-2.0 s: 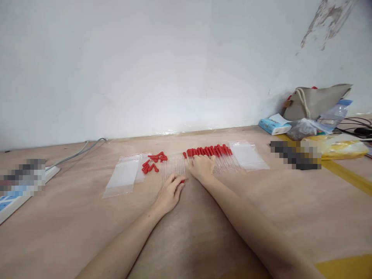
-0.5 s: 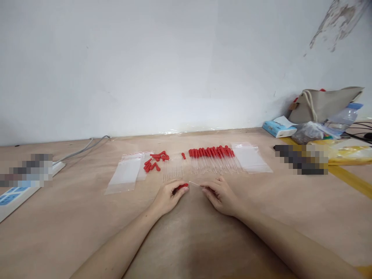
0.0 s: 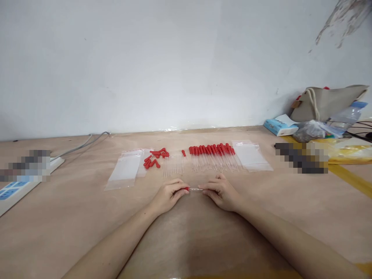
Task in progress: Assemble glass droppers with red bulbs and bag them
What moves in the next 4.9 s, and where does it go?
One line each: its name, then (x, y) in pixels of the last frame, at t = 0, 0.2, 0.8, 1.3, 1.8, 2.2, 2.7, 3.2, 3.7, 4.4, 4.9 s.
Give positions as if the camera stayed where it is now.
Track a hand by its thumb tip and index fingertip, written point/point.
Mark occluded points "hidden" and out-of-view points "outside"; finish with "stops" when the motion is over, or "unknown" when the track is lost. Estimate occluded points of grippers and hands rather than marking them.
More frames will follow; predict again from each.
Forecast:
red rubber bulb: (185, 189) (186, 192) (184, 195) (197, 174) (186, 151) stops
glass dropper tube: (197, 189) (197, 190) (195, 193) (207, 179) (189, 158) hidden hidden hidden hidden hidden hidden
red rubber bulb: hidden hidden hidden hidden hidden hidden hidden hidden (163, 163) (182, 185) (182, 186)
glass dropper tube: hidden hidden hidden hidden hidden hidden (182, 158) (208, 169) (204, 173) (195, 184) (194, 188)
left hand: (188, 190)/(192, 190) (189, 193)/(194, 195) (190, 195)/(191, 197) (182, 185)/(184, 182) (182, 188)/(185, 186) (183, 188)/(185, 187) (180, 184)/(182, 183) (159, 161)/(156, 163) (163, 166)/(164, 161) (185, 188)/(186, 186) (185, 188)/(187, 188)
right hand: (205, 190)/(199, 190) (206, 190)/(200, 191) (200, 192)/(198, 196) (210, 180)/(210, 187) (189, 156)/(191, 160) (185, 161)/(188, 162) (183, 160)/(185, 162) (212, 173)/(208, 171) (209, 177)/(207, 177) (202, 189)/(197, 187) (200, 193)/(195, 192)

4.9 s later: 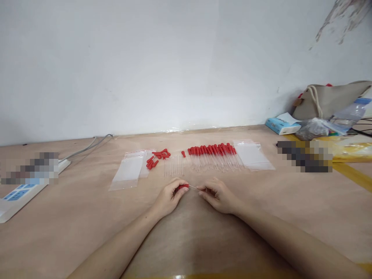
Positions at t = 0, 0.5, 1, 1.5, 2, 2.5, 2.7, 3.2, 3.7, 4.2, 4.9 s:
red rubber bulb: (184, 186) (188, 194) (185, 196) (186, 182) (205, 148) hidden hidden hidden hidden hidden hidden
glass dropper tube: (196, 188) (197, 192) (196, 194) (198, 184) (208, 157) hidden hidden hidden hidden hidden hidden
red rubber bulb: hidden hidden hidden hidden hidden hidden hidden hidden hidden (163, 155) (184, 185)
glass dropper tube: hidden hidden hidden hidden hidden hidden hidden (185, 159) (206, 174) (207, 176) (197, 186)
left hand: (187, 188)/(189, 187) (190, 194)/(193, 197) (191, 196)/(192, 198) (183, 186)/(185, 178) (184, 189)/(186, 187) (184, 189)/(187, 188) (185, 189)/(187, 188) (185, 189)/(185, 190) (166, 155)/(168, 156) (168, 158)/(169, 156) (187, 188)/(186, 182)
right hand: (202, 192)/(197, 192) (204, 190)/(198, 192) (200, 193)/(196, 196) (204, 185)/(202, 187) (210, 155)/(212, 161) (192, 162)/(196, 166) (182, 164)/(186, 164) (187, 162)/(189, 165) (216, 181)/(208, 177) (216, 182)/(211, 180) (207, 190)/(203, 190)

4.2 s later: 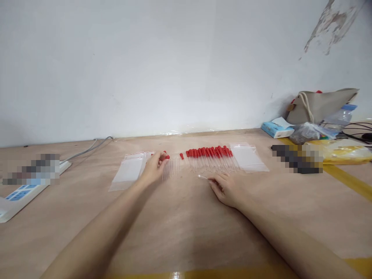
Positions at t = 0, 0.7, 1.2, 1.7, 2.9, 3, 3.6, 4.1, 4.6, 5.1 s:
red rubber bulb: (162, 157) (182, 186) (182, 188) (183, 192) (202, 151) (201, 148) hidden hidden hidden hidden
glass dropper tube: (204, 177) (194, 187) (194, 188) (194, 191) (206, 159) (203, 157) hidden hidden hidden hidden
left hand: (167, 160)/(168, 158) (184, 189)/(184, 183) (186, 190)/(188, 187) (187, 193)/(189, 194) (185, 191)/(186, 188) (184, 191)/(186, 189) (184, 191)/(186, 190) (185, 191)/(187, 189) (163, 164)/(162, 164) (165, 151)/(165, 152)
right hand: (213, 183)/(207, 181) (203, 191)/(200, 191) (202, 192)/(199, 193) (202, 190)/(198, 193) (207, 158)/(208, 163) (204, 155)/(205, 161) (183, 165)/(187, 169) (179, 163)/(182, 162) (203, 175)/(204, 177) (200, 180)/(198, 179)

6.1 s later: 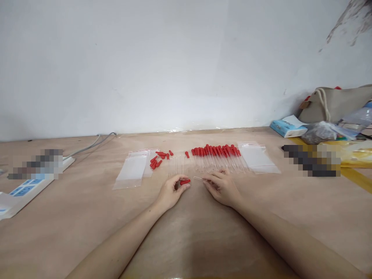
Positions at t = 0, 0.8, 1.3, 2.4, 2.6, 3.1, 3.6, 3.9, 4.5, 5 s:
red rubber bulb: (185, 181) (187, 186) (188, 189) (209, 149) (206, 146) hidden hidden hidden hidden hidden
glass dropper tube: (199, 179) (198, 186) (198, 188) (214, 159) (209, 155) hidden hidden hidden hidden hidden
red rubber bulb: (171, 153) (171, 153) (171, 153) (171, 153) (171, 153) (171, 153) (171, 153) (171, 153) (173, 148) (188, 187)
glass dropper tube: hidden hidden hidden hidden hidden hidden hidden (202, 174) (205, 173) (202, 183)
left hand: (189, 184)/(189, 179) (191, 187)/(194, 186) (193, 191)/(195, 191) (190, 187)/(191, 185) (189, 187)/(190, 186) (189, 188)/(191, 186) (189, 187)/(189, 188) (174, 163)/(172, 164) (174, 147)/(171, 149) (190, 188)/(192, 186)
right hand: (206, 182)/(202, 180) (204, 187)/(197, 187) (203, 189)/(199, 189) (212, 160)/(215, 167) (208, 153)/(211, 161) (190, 160)/(194, 163) (187, 163)/(188, 164) (209, 178)/(206, 176) (215, 179)/(208, 175) (210, 185)/(208, 185)

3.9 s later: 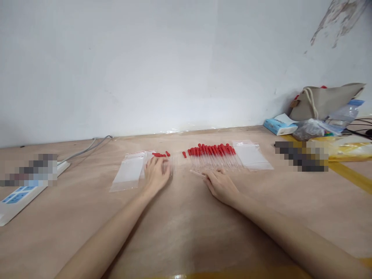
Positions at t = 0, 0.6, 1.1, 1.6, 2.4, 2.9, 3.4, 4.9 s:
red rubber bulb: (168, 153) (169, 149) (184, 186) (184, 185) (185, 192) (184, 183) (188, 148) hidden
glass dropper tube: (198, 174) (201, 172) (198, 182) (197, 184) (197, 191) (196, 186) (193, 158) hidden
left hand: (170, 164)/(168, 164) (171, 148)/(167, 150) (187, 188)/(188, 185) (188, 188)/(188, 187) (191, 194)/(192, 195) (186, 186)/(186, 179) (185, 190)/(186, 192) (164, 166)/(163, 168)
right hand: (205, 177)/(202, 175) (210, 178)/(204, 174) (206, 184)/(204, 184) (205, 187)/(201, 187) (205, 189)/(201, 191) (202, 187)/(201, 190) (194, 157)/(195, 161) (194, 167)/(194, 170)

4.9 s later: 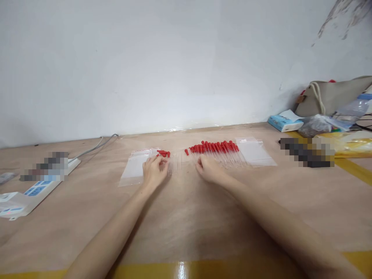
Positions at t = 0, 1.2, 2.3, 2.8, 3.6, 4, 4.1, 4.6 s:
red rubber bulb: hidden (189, 175) (192, 183) (191, 186) (194, 163) (192, 149) (192, 148) hidden
glass dropper tube: (195, 156) (203, 174) (202, 183) (202, 186) (204, 170) (196, 157) (195, 156) hidden
left hand: (169, 163)/(167, 165) (188, 174)/(189, 174) (195, 185)/(198, 186) (195, 187)/(198, 187) (191, 184)/(191, 173) (192, 186)/(193, 185) stops
right hand: (197, 164)/(198, 166) (211, 177)/(210, 179) (209, 182)/(207, 184) (206, 183)/(208, 187) (207, 172)/(207, 175) (196, 156)/(197, 161) (195, 156)/(196, 160) (186, 159)/(190, 162)

